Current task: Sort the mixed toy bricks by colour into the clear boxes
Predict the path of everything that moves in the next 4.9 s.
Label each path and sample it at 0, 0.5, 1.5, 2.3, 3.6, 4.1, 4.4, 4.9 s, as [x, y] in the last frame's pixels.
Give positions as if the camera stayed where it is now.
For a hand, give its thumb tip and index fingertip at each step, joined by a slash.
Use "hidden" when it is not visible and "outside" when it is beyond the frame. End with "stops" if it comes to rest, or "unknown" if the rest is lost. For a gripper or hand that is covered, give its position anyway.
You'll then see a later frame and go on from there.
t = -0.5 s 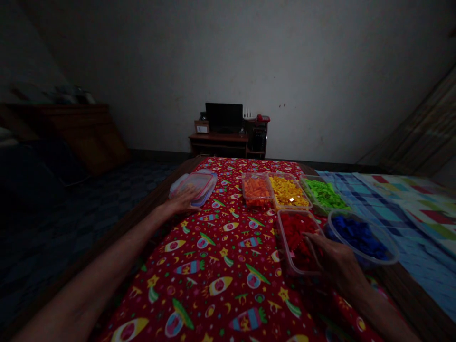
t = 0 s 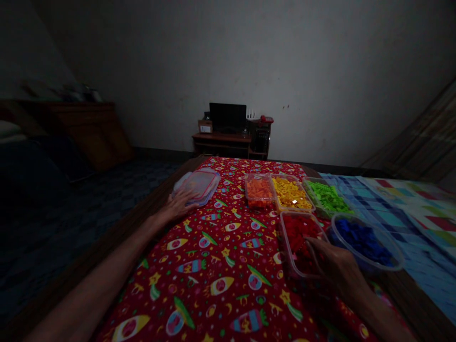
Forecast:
clear rectangular box with pink rim: [305, 244] [305, 247] [307, 246] [307, 246] [307, 246] [311, 245] [287, 241] [194, 226]
round clear box: [366, 244] [366, 244] [366, 244] [366, 244] [366, 244] [359, 245] [355, 245] [257, 229]
small clear lid: [259, 187] [259, 187] [258, 186] [192, 185] [193, 185] [193, 185] [193, 185] hidden
bunch of red toy bricks: [304, 241] [304, 247] [306, 245] [306, 245] [306, 245] [310, 243] [287, 241] [199, 227]
bunch of blue toy bricks: [364, 241] [364, 241] [364, 241] [364, 241] [364, 241] [355, 241] [349, 241] [257, 228]
left hand: [194, 206]/[197, 196] [204, 197]/[209, 190] [250, 198]/[254, 188] [197, 185]/[177, 177] [249, 215]/[249, 211] [295, 244]/[293, 225] [277, 231]/[276, 212] [189, 224]/[192, 201]
right hand: [313, 246]/[304, 242] [291, 226]/[283, 224] [270, 185]/[271, 191] [278, 201]/[274, 206] [384, 220]/[384, 215] unknown

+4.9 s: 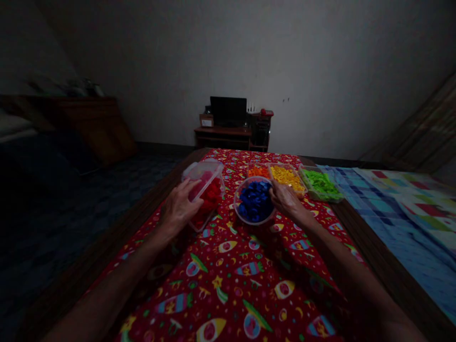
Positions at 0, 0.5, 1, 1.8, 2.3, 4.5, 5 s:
clear rectangular box with pink rim: [204, 199] [210, 197] [210, 189] [209, 178] [208, 173] [312, 214] [310, 221]
round clear box: [255, 200] [242, 199] [249, 192] [245, 181] [239, 179] [360, 217] [354, 217]
bunch of red toy bricks: [207, 200] [213, 211] [215, 219] [212, 218] [208, 207] stops
bunch of blue toy bricks: [255, 201] [237, 199] [235, 212] [238, 216] stops
left hand: [199, 198]/[200, 181] [213, 206]/[215, 190] [211, 200]/[214, 184] [204, 194]/[210, 174] [205, 187]/[205, 169] [308, 208]/[299, 200] [274, 276]/[299, 262]
right hand: [271, 190]/[267, 192] [253, 185]/[250, 181] [254, 189]/[249, 180] [257, 191]/[245, 178] [256, 190]/[242, 177] [378, 213]/[374, 208] [386, 207]/[382, 215]

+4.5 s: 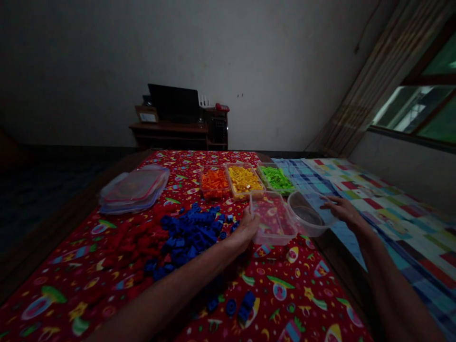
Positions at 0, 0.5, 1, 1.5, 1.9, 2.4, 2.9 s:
clear rectangular box with pink rim: [271, 218] [270, 227] stops
bunch of red toy bricks: [139, 242] [139, 242] [139, 242] [139, 242] [139, 242] [137, 242] [165, 220]
bunch of blue toy bricks: [191, 236] [191, 236] [191, 236] [189, 232] [189, 240] [191, 238] [180, 254]
left hand: [266, 213]/[258, 203] [232, 320]/[259, 290] outside [180, 287]/[195, 274] [200, 318]/[215, 309] [115, 229]/[122, 214] [167, 216]/[173, 210]
right hand: [323, 204]/[319, 198] [328, 197]/[326, 203] outside [214, 246]/[199, 242] [217, 259]/[215, 235] [214, 226]/[218, 213] [189, 233]/[193, 218]

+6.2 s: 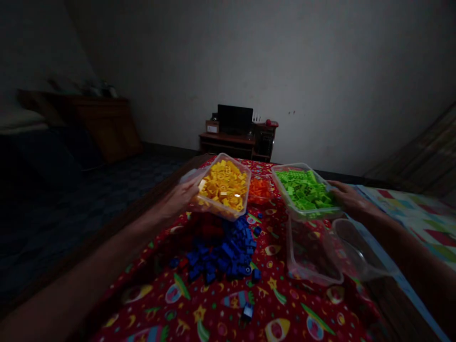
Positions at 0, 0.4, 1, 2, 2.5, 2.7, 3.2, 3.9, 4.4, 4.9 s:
clear rectangular box: [224, 186] [177, 208] [209, 208] [202, 196] [201, 194] [201, 195] [195, 193] [195, 189] [194, 181] [196, 173]
clear rectangular box: [305, 191] [265, 205] [248, 206] [244, 191] [246, 192] [246, 193] [243, 190] [251, 180] [272, 179] [289, 185]
bunch of yellow toy bricks: [224, 186] [174, 209] [210, 221] [206, 226] [204, 229] stops
bunch of green toy bricks: [304, 190] [263, 206] [244, 206] [235, 214] [236, 216] [236, 218] [240, 227] stops
left hand: [205, 183]/[207, 172] [157, 211]/[160, 196] [214, 223]/[210, 194] [199, 216]/[191, 192] [200, 213]/[191, 190] [198, 213]/[189, 191] [194, 210]/[181, 188] [198, 210]/[178, 182] [193, 200]/[173, 173] [190, 195]/[174, 162]
right hand: [325, 190]/[318, 185] [284, 196]/[276, 188] [259, 200]/[254, 186] [251, 204]/[241, 188] [256, 211]/[246, 196] [259, 218]/[245, 201] [258, 216]/[244, 203] [271, 206]/[256, 190] [303, 204]/[287, 180] [322, 201]/[314, 180]

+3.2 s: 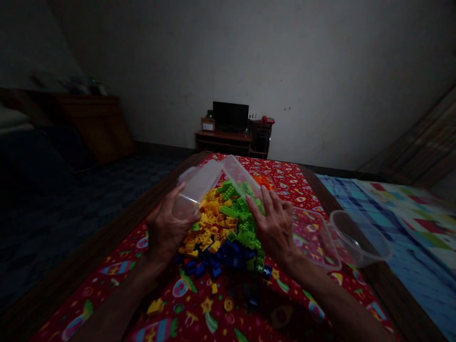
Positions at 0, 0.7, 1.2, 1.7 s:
clear rectangular box: [197, 190] [198, 185] [197, 178] [198, 170]
clear rectangular box: [244, 185] [252, 175] [272, 174] [288, 180]
left hand: [197, 207]/[183, 185] [201, 206]/[181, 179] [197, 197]/[176, 171] [194, 191]/[177, 159]
right hand: [260, 210]/[246, 198] [272, 200]/[257, 185] [302, 197]/[287, 175] [320, 193]/[313, 174]

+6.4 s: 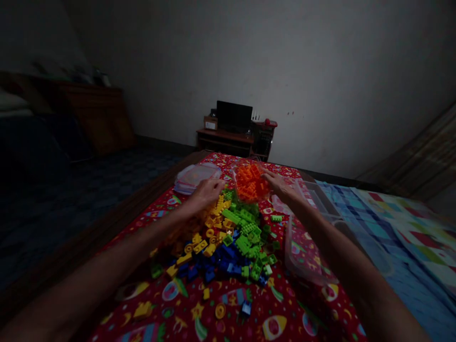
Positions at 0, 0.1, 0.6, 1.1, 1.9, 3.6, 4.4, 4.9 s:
clear rectangular box with pink rim: [309, 252] [309, 252] [309, 252] [309, 252] [309, 252] [310, 248] [303, 237] [303, 235]
small clear box: [252, 182] [251, 185] [234, 193] [244, 186] [257, 170] [264, 183] stops
bunch of blue toy bricks: [221, 261] [221, 261] [221, 261] [226, 273] [228, 268] [225, 265] stops
bunch of yellow toy bricks: [204, 234] [204, 234] [204, 234] [186, 226] [189, 222] [197, 227] stops
bunch of orange toy bricks: [252, 182] [251, 185] [233, 194] [229, 202] [237, 213] [229, 214] stops
left hand: [224, 183]/[227, 191] [208, 191]/[214, 187] outside [243, 259]/[250, 243] [237, 231]/[244, 222] [201, 196]/[206, 192] [201, 202]/[211, 196] [201, 202]/[213, 196]
right hand: [263, 177]/[256, 173] [259, 178]/[254, 171] [239, 184]/[238, 169] [246, 195]/[242, 179] [266, 172]/[267, 160] [303, 239]/[301, 234] [315, 264]/[300, 250] [345, 261]/[335, 255]

